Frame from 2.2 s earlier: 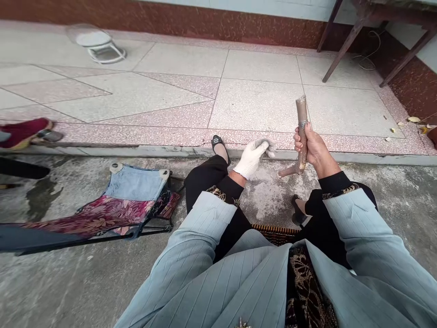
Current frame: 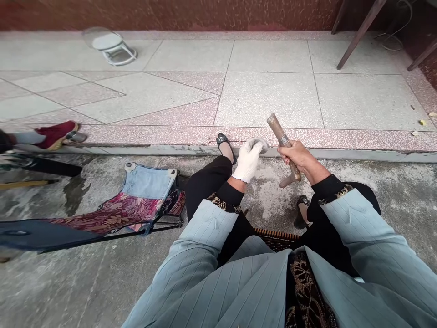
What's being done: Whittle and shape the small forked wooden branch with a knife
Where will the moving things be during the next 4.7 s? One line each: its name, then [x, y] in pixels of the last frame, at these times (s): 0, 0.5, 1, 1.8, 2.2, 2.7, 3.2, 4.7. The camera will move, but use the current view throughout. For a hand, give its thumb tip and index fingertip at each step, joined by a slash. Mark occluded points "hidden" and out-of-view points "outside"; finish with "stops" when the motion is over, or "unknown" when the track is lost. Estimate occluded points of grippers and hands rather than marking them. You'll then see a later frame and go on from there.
forked wooden branch with wire wrapping: [286, 148] [288, 153] [288, 155] [294, 151] [301, 146] [307, 140] [312, 137] [298, 148]
left hand: [263, 144]/[265, 148] [264, 148]/[264, 140] [266, 154]/[270, 151] [254, 140]/[256, 141] [256, 142]/[254, 152] [262, 155]/[263, 144] [255, 151]/[259, 151] [281, 137]/[280, 145]
right hand: [276, 152]/[280, 149] [279, 154]/[282, 151] [278, 156]/[284, 156] [283, 155]/[290, 154] [289, 149]/[296, 148] [296, 142]/[300, 141] [301, 137]/[307, 138] [288, 152]/[290, 149]

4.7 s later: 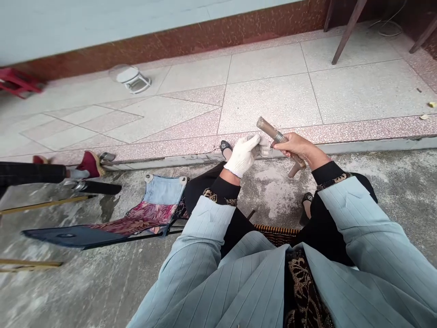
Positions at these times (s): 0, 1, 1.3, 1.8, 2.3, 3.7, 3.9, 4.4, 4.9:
left hand: [262, 135]/[264, 142] [263, 147]/[265, 134] [264, 146]/[269, 140] [270, 147]/[273, 143] [264, 135]/[263, 140] [255, 147]/[258, 158] [251, 143]/[252, 156] [240, 118]/[250, 133] [252, 136]/[256, 117]
right hand: [273, 148]/[276, 145] [276, 151]/[284, 150] [278, 152]/[283, 150] [281, 152]/[285, 153] [276, 155]/[285, 153] [281, 150]/[290, 148] [283, 153]/[287, 152] [280, 151]/[280, 148] [282, 149]/[281, 148]

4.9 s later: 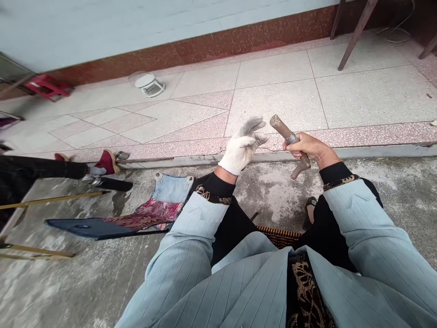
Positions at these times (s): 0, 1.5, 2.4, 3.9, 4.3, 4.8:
forked wooden branch with wire wrapping: [294, 143] [278, 150] [286, 154] [287, 151] [287, 146] [292, 143]
right hand: [286, 150]/[285, 149] [269, 153]/[270, 154] [279, 156]/[285, 156] [279, 157]/[281, 155] [278, 150]/[279, 147] [283, 145]/[284, 142]

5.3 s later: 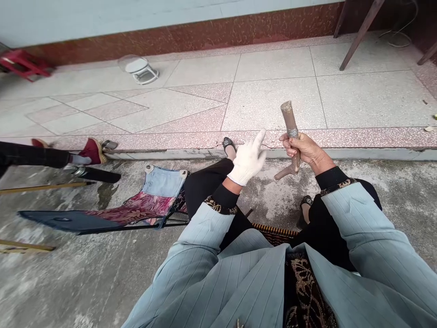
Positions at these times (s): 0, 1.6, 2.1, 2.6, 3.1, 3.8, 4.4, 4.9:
forked wooden branch with wire wrapping: [294, 140] [297, 144] [285, 168] [276, 151] [288, 150] [283, 160] [287, 139] [285, 161]
left hand: [263, 151]/[263, 128] [258, 168]/[259, 171] [256, 146]/[259, 151] [264, 159]/[265, 162] [269, 168]/[270, 172] unknown
right hand: [288, 140]/[283, 141] [295, 133]/[291, 139] [276, 174]/[289, 172] [271, 151]/[277, 162] [280, 142]/[283, 150] [278, 160]/[288, 167] [284, 132]/[286, 146] [282, 160]/[292, 168]

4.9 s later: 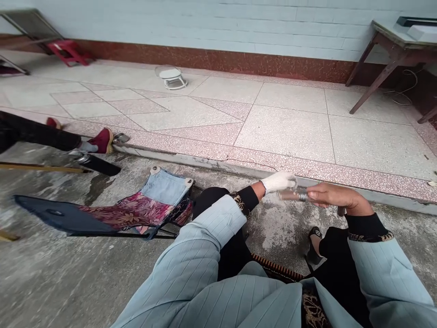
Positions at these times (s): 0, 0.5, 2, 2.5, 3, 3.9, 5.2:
forked wooden branch with wire wrapping: [311, 197] [313, 177] [320, 178] [314, 197] [323, 178] [306, 205] [317, 181]
left hand: [295, 186]/[296, 187] [303, 189]/[302, 194] [304, 198]/[303, 206] [299, 189]/[299, 192] [304, 193]/[303, 199] [296, 182]/[295, 187] [305, 200]/[303, 206]
right hand: [310, 195]/[316, 204] [308, 173]/[313, 181] [316, 172]/[320, 180] [310, 194]/[313, 201] [316, 164]/[317, 174] [303, 205]/[314, 206] [312, 172]/[314, 185]

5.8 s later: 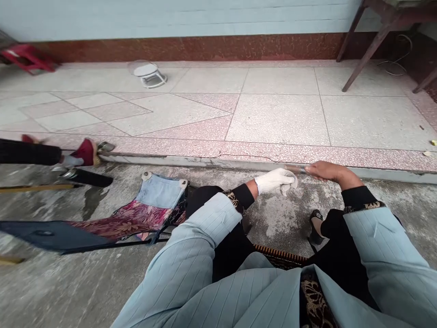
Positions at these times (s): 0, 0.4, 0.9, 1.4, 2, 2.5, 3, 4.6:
forked wooden branch with wire wrapping: [309, 170] [308, 182] [308, 173] [303, 192] [306, 175] [307, 175] [308, 184] [310, 177]
left hand: [297, 182]/[296, 189] [295, 180]/[293, 183] [293, 182]/[293, 187] [290, 179]/[290, 182] [291, 185]/[292, 183] [297, 181]/[294, 187] [294, 177]/[291, 181] [296, 177]/[295, 179]
right hand: [301, 171]/[313, 178] [308, 180]/[313, 188] [301, 173]/[312, 178] [302, 192]/[313, 197] [303, 169]/[306, 180] [298, 173]/[312, 179] [306, 183]/[312, 191] [306, 173]/[310, 182]

